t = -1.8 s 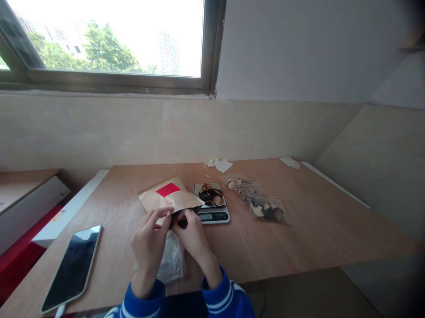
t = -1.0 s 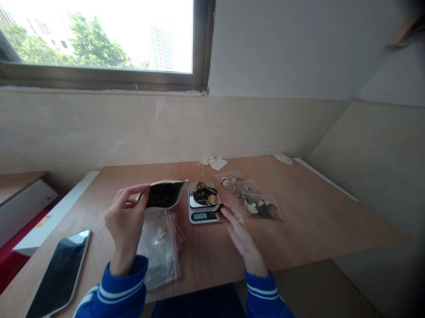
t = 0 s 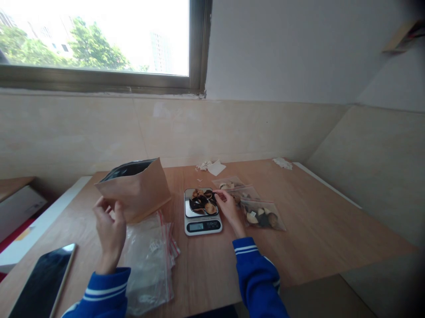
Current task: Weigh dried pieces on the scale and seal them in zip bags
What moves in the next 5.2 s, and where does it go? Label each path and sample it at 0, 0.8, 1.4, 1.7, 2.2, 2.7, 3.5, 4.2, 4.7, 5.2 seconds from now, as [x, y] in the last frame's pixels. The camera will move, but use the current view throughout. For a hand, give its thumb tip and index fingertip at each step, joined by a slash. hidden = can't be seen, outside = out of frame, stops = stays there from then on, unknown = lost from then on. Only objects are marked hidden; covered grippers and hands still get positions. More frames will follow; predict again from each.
clear zip bag: hidden hidden [153, 260] [162, 257] [175, 249] [169, 233] [177, 224] [172, 217] stops
left hand: [119, 201]/[109, 195] [130, 224]/[127, 222] [167, 255]/[163, 262] [172, 246]/[170, 255] [181, 246]/[184, 254] [166, 209]/[163, 223] [170, 210]/[174, 220] [169, 214]/[174, 220] [163, 214]/[169, 224] [162, 214]/[167, 224]
right hand: [216, 195]/[213, 192] [225, 197]/[222, 194] [228, 197]/[225, 193] [218, 209]/[213, 207] [185, 248]/[185, 247] [212, 214]/[210, 205] [212, 200]/[210, 197] [171, 214]/[165, 214] [192, 206]/[191, 199] [194, 201]/[195, 203]

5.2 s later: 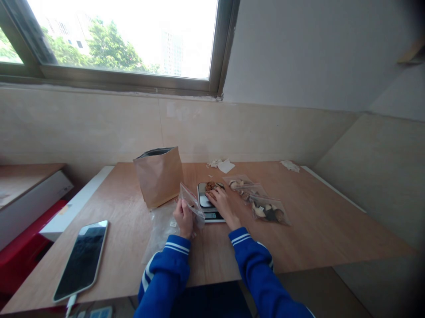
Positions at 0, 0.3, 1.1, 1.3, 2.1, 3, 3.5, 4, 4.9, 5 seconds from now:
clear zip bag: [191, 206] [193, 207] [189, 205] [187, 205] [188, 206] [187, 206] [182, 205] [202, 207] [212, 217] [213, 217]
bunch of dried peel pieces: [212, 191] [205, 191] [190, 200] [185, 200] [186, 201] [185, 201] [180, 199] [202, 208] [212, 219] [214, 219]
left hand: [183, 201]/[187, 210] [185, 201]/[189, 211] [181, 203]/[186, 211] [175, 201]/[180, 211] [175, 202]/[180, 211] [174, 203]/[180, 210] [171, 201]/[177, 211] unknown
right hand: [208, 193]/[208, 196] [202, 182]/[199, 190] [189, 188]/[185, 196] [204, 177]/[201, 181] unknown

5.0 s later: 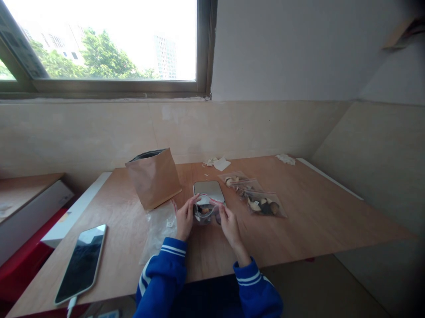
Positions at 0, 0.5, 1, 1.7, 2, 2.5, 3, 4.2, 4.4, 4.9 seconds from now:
bunch of dried peel pieces: [207, 216] [210, 221] stops
left hand: [191, 201]/[197, 195] [190, 202]/[194, 208] [193, 205]/[194, 210] [192, 207]/[191, 208] [193, 207]/[191, 209] [193, 207]/[191, 210] [192, 207]/[191, 210] [198, 209]/[196, 210] stops
right hand: [220, 204]/[210, 201] [227, 203]/[220, 205] [228, 206]/[225, 208] [224, 202]/[222, 203] [225, 202]/[224, 204] stops

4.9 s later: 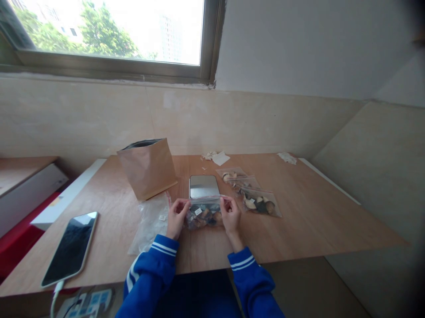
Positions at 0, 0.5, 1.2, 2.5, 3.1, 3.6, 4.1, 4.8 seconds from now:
clear zip bag: [204, 213] [203, 215] [202, 213] [202, 217] [201, 218] [200, 218] stops
bunch of dried peel pieces: [204, 216] [203, 219] [202, 217] [202, 221] [201, 222] stops
left hand: [191, 202]/[190, 203] [193, 204]/[193, 204] [191, 203]/[193, 202] [195, 206]/[195, 205] [194, 206]/[194, 205] [198, 209]/[198, 209] [198, 209]/[197, 209] [197, 209]/[196, 212]
right hand: [222, 200]/[221, 199] [218, 202]/[218, 201] [216, 203]/[215, 203] [213, 203]/[213, 204] [210, 205]/[210, 205] [207, 208]/[206, 210] [204, 209]/[203, 211] [202, 208]/[200, 210]

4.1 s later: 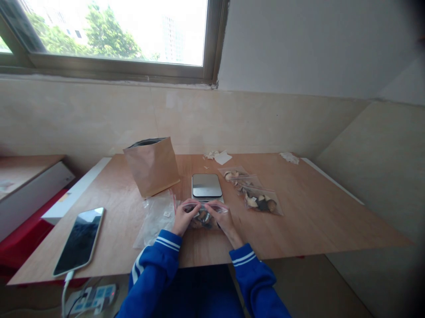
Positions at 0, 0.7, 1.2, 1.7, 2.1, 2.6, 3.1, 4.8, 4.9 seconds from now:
brown paper pouch with red label: [153, 167] [153, 167] [153, 167] [153, 167] [153, 167] [153, 167] [154, 168] [173, 194] [172, 194]
clear zip bag: [203, 216] [202, 217] [203, 218] [214, 216] [260, 209] [255, 200] [251, 195] stops
bunch of dried peel pieces: [203, 219] [202, 220] [203, 221] [214, 220] [261, 213] [255, 202] [249, 198] [253, 199] [253, 199]
left hand: [201, 206]/[200, 206] [200, 206]/[199, 209] [195, 201]/[198, 208] [180, 195]/[196, 206] [181, 196]/[194, 209] [185, 191]/[195, 198] [146, 147]/[148, 148] [173, 214]/[177, 205] [172, 212]/[176, 203]
right hand: [206, 206]/[205, 208] [205, 205]/[203, 207] [216, 201]/[208, 205] [237, 199]/[225, 207] [277, 194]/[281, 194] [252, 198]/[255, 191] [256, 193]/[260, 185] unknown

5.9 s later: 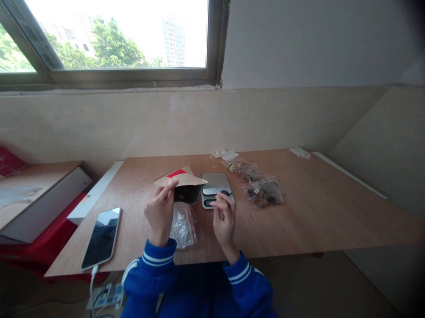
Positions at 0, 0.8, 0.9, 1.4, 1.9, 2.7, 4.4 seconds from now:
brown paper pouch with red label: [181, 185] [180, 186] [180, 186] [174, 183] [171, 186] [174, 189] [176, 187]
small handful of dark dried peel: [220, 198] [221, 183] stops
orange-brown dried peel piece: hidden [199, 174] [199, 174] [199, 174] [201, 179] [204, 185] [206, 186]
left hand: [172, 189]/[175, 181] [168, 194]/[171, 185] [169, 195]/[172, 186] [157, 193]/[158, 185] [151, 198]/[153, 189] [155, 198]/[155, 192] [166, 201]/[165, 199]
right hand: [216, 204]/[209, 204] [220, 183]/[228, 171] [222, 183]/[228, 171] [205, 181]/[200, 176] [193, 184]/[190, 185] [202, 186]/[199, 179] [171, 205]/[167, 199]

